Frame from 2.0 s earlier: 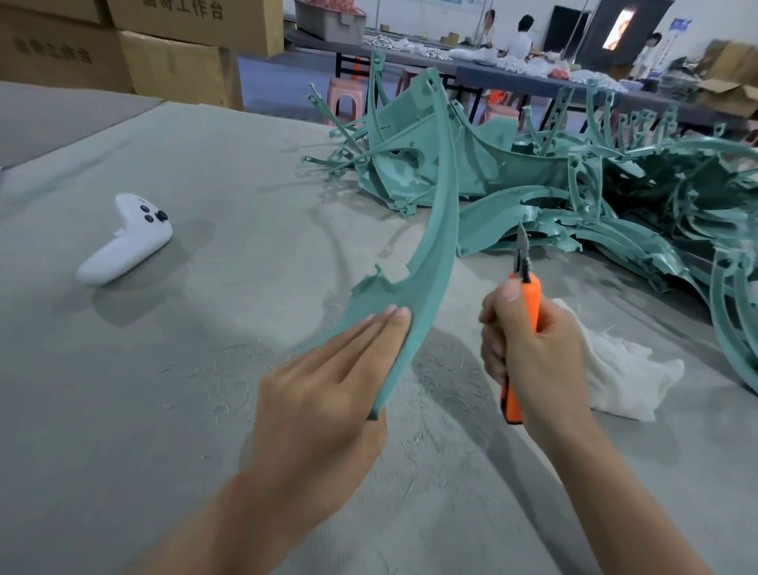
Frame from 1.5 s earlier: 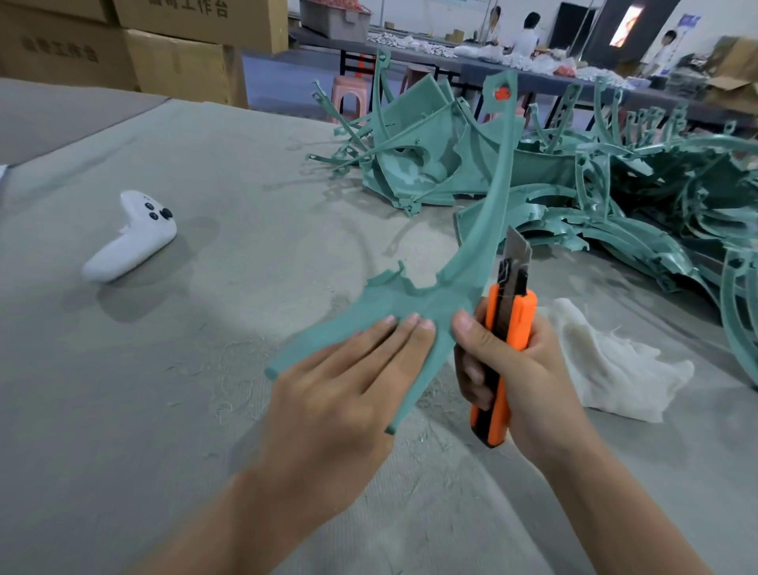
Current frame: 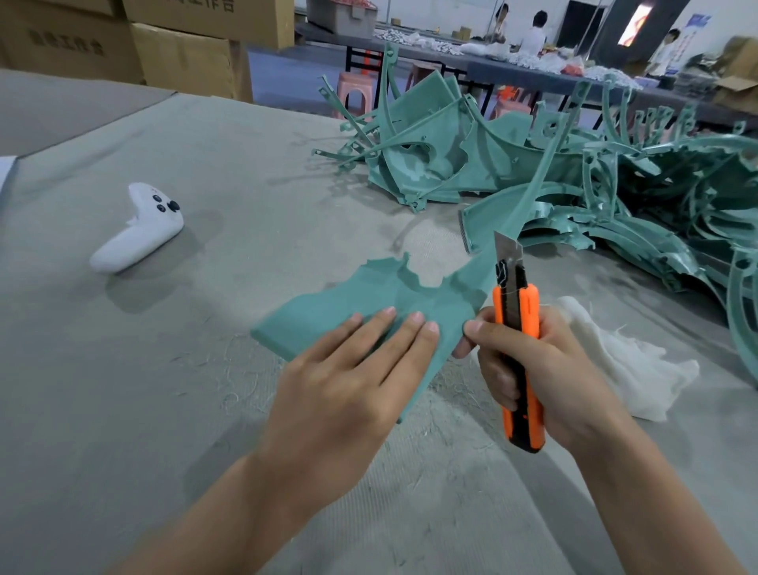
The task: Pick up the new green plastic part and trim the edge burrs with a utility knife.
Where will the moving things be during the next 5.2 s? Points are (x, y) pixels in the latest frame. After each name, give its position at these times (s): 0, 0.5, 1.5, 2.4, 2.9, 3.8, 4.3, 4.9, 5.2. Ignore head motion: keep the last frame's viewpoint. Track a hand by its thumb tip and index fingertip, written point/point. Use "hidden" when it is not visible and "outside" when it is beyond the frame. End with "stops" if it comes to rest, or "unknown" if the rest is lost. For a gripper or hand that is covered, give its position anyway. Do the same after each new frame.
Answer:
curved green plastic part: (415, 302) (407, 293) (413, 284) (437, 306) (418, 288) (426, 299) (440, 310) (444, 311) (446, 314)
orange utility knife: (519, 341) (536, 332) (496, 352) (556, 320) (504, 318) (501, 325) (518, 316) (520, 318) (524, 315)
left hand: (355, 355)/(416, 323) (356, 360)/(409, 311) (378, 332)/(410, 311) (359, 367)/(425, 318) (374, 348)/(400, 301) (380, 367)/(409, 319) (391, 366)/(424, 327) (388, 374)/(422, 335) (397, 375)/(429, 341)
right hand: (459, 325)/(462, 354) (485, 295)/(497, 345) (431, 351)/(435, 377) (498, 295)/(512, 309) (490, 294)/(482, 346) (461, 312)/(513, 356) (483, 298)/(528, 349) (486, 303)/(537, 353) (490, 298)/(538, 348)

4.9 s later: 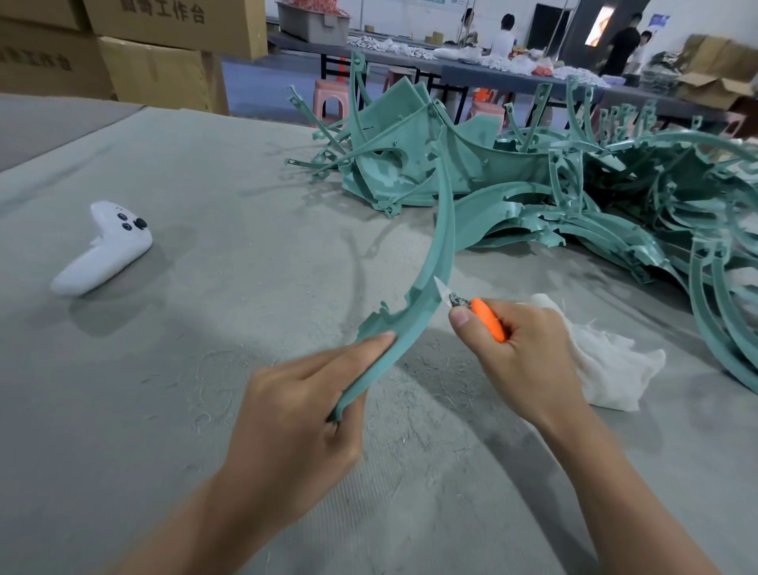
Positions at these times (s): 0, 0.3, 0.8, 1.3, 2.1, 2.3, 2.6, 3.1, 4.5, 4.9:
curved green plastic part: (412, 318) (414, 320) (432, 340) (456, 369) (443, 373) (446, 378) (440, 369) (419, 340) (421, 345) (333, 313)
orange utility knife: (488, 320) (493, 317) (524, 305) (578, 289) (586, 300) (605, 298) (606, 297) (567, 302) (629, 295) (504, 333)
left hand: (361, 384)/(391, 343) (369, 385)/(398, 349) (371, 407)/(412, 364) (375, 422)/(430, 387) (356, 425)/(436, 386) (353, 425)/(429, 403) (353, 409)/(422, 391) (340, 400)/(410, 362) (341, 333)/(375, 315) (395, 350)/(395, 298)
right hand: (454, 307)/(508, 353) (458, 302)/(508, 348) (492, 287)/(530, 340) (553, 259)/(581, 324) (537, 267)/(547, 288) (564, 258)/(563, 277) (575, 259)/(564, 277) (550, 256)/(515, 301) (597, 247)/(576, 265) (441, 304)/(441, 336)

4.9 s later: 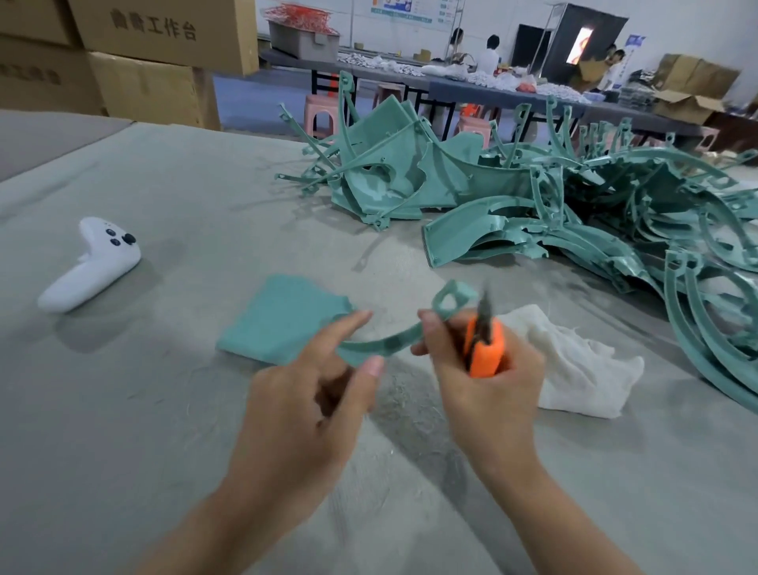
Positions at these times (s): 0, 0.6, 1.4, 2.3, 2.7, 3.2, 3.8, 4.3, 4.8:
curved green plastic part: (320, 326) (252, 327) (251, 320) (246, 325) (249, 322) (247, 323) (264, 323) (270, 321) (300, 257)
orange utility knife: (484, 344) (447, 361) (415, 370) (417, 368) (420, 366) (419, 366) (461, 340) (449, 358) (464, 358)
left hand: (380, 362)/(380, 311) (376, 354)/(373, 354) (358, 363)/(366, 355) (359, 356)/(361, 361) (363, 360)/(366, 362) (365, 360)/(367, 365) (378, 373)/(380, 378) (392, 391)/(397, 390) (410, 411)/(412, 409)
right hand: (424, 316)/(425, 347) (412, 335)/(391, 346) (355, 366)/(371, 372) (382, 358)/(438, 395) (383, 358)/(438, 398) (382, 354)/(433, 392) (436, 307)/(476, 365) (399, 366)/(389, 363) (413, 350)/(399, 341)

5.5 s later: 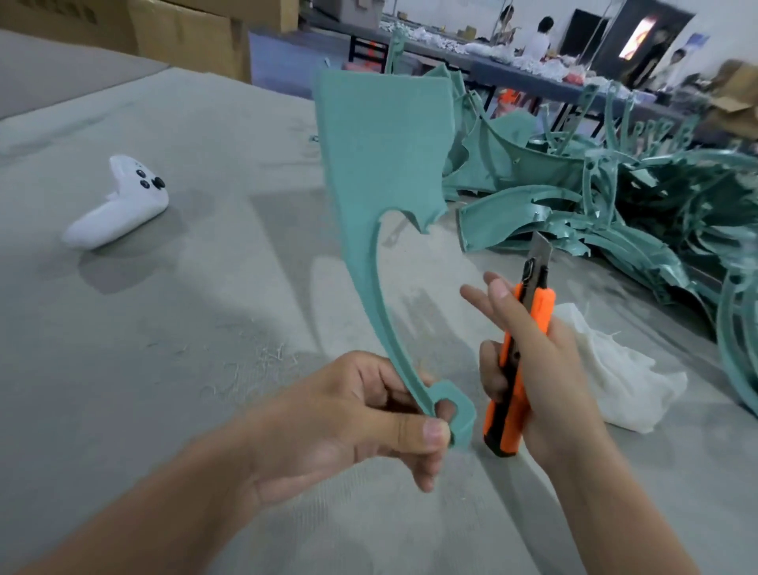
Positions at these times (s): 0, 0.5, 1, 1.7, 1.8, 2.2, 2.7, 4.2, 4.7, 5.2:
curved green plastic part: (370, 202) (551, 253) (582, 252) (495, 245) (453, 243) (395, 261) (425, 269) (464, 283) (494, 269) (483, 275)
orange utility knife: (520, 346) (572, 355) (599, 352) (559, 345) (549, 345) (437, 357) (439, 369) (467, 347) (563, 306) (570, 304)
left hand: (460, 433)/(456, 431) (446, 464)/(455, 448) (418, 328)/(458, 388) (372, 315)/(383, 346) (367, 319)/(377, 344) (406, 351)/(398, 382) (406, 344)/(402, 372) (416, 356)/(405, 382) (386, 336)/(365, 363) (346, 300)/(372, 342)
right hand: (486, 285)/(479, 274) (559, 290)/(574, 318) (582, 294)/(598, 323) (561, 268)/(550, 329) (548, 269)/(503, 311) (411, 351)/(426, 378) (437, 349)/(450, 388) (472, 313)/(458, 360) (508, 293)/(537, 279) (538, 295)/(572, 233)

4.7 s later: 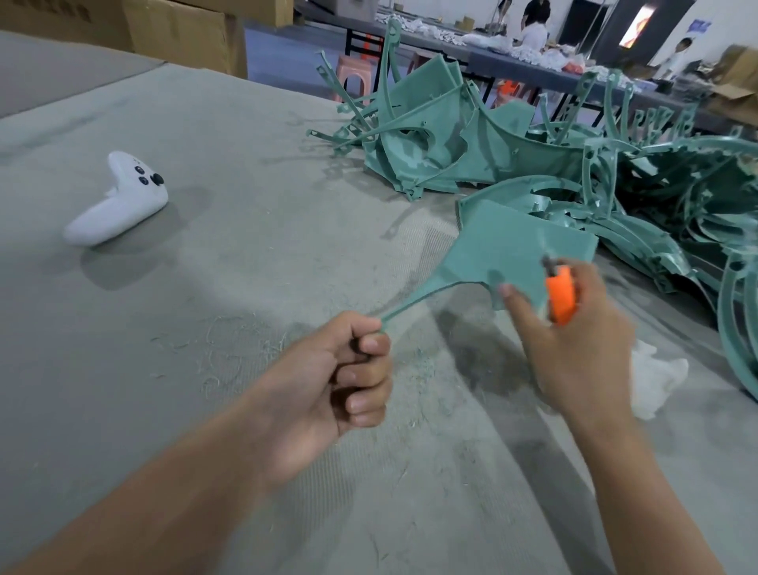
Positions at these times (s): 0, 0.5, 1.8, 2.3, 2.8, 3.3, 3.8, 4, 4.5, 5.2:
curved green plastic part: (491, 258) (480, 264) (364, 212) (387, 251) (379, 260) (385, 266) (378, 267) (376, 263) (378, 267) (360, 269)
orange utility knife: (560, 294) (568, 292) (487, 309) (498, 303) (495, 303) (540, 293) (490, 309) (497, 306) (543, 293) (584, 287)
left hand: (385, 326)/(364, 353) (344, 290)/(370, 331) (390, 279)/(367, 235) (399, 314)/(392, 293) (394, 325)/(390, 298) (399, 325)/(397, 317) (394, 328)/(396, 312) (399, 322)/(397, 306) (396, 330)/(396, 309) (365, 315)/(371, 331)
right hand: (505, 282)/(535, 268) (536, 284)/(569, 221) (470, 286)/(432, 314) (470, 287)/(485, 321) (467, 283)/(483, 321) (518, 272)/(528, 300) (464, 288)/(478, 326) (471, 288)/(488, 328) (522, 273)/(529, 295) (558, 262)/(572, 296)

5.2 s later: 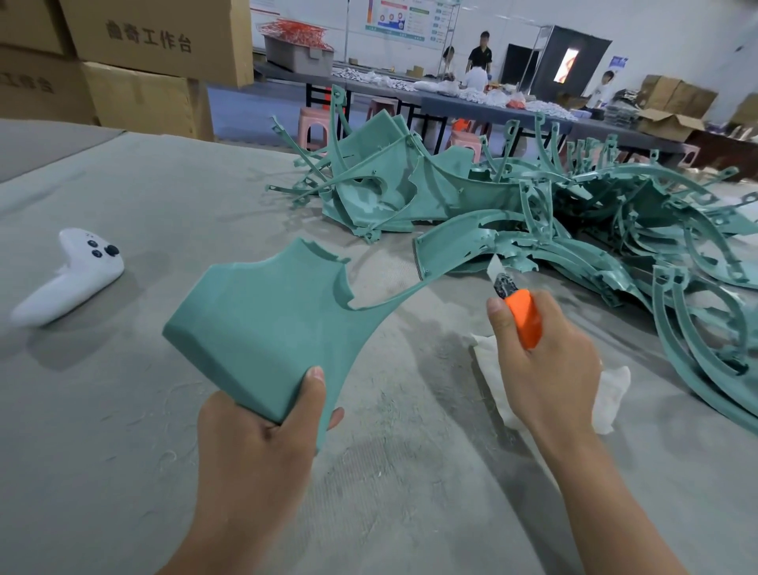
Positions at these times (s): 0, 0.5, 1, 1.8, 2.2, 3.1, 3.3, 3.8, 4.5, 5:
curved green plastic part: (308, 326) (308, 331) (311, 336) (312, 336) (319, 342) (310, 340) (338, 347) (346, 354) (352, 338) (346, 342)
orange utility knife: (523, 318) (516, 318) (441, 353) (433, 354) (484, 335) (527, 319) (547, 322) (551, 342) (475, 355) (494, 354)
left hand: (318, 370)/(323, 386) (325, 371)/(329, 351) (327, 373)/(329, 345) (327, 373)/(329, 345) (327, 381)/(335, 358) (319, 376)/(326, 356) (340, 386)/(346, 360) (346, 395)/(353, 361) (358, 390)/(362, 358) (353, 390)/(357, 355)
right hand: (497, 297)/(515, 326) (478, 302)/(491, 330) (412, 343)/(436, 365) (404, 346)/(433, 370) (458, 319)/(485, 352) (477, 303)/(495, 329) (490, 299)/(501, 316) (501, 291)/(511, 323) (415, 327)/(443, 350) (463, 304)/(441, 343)

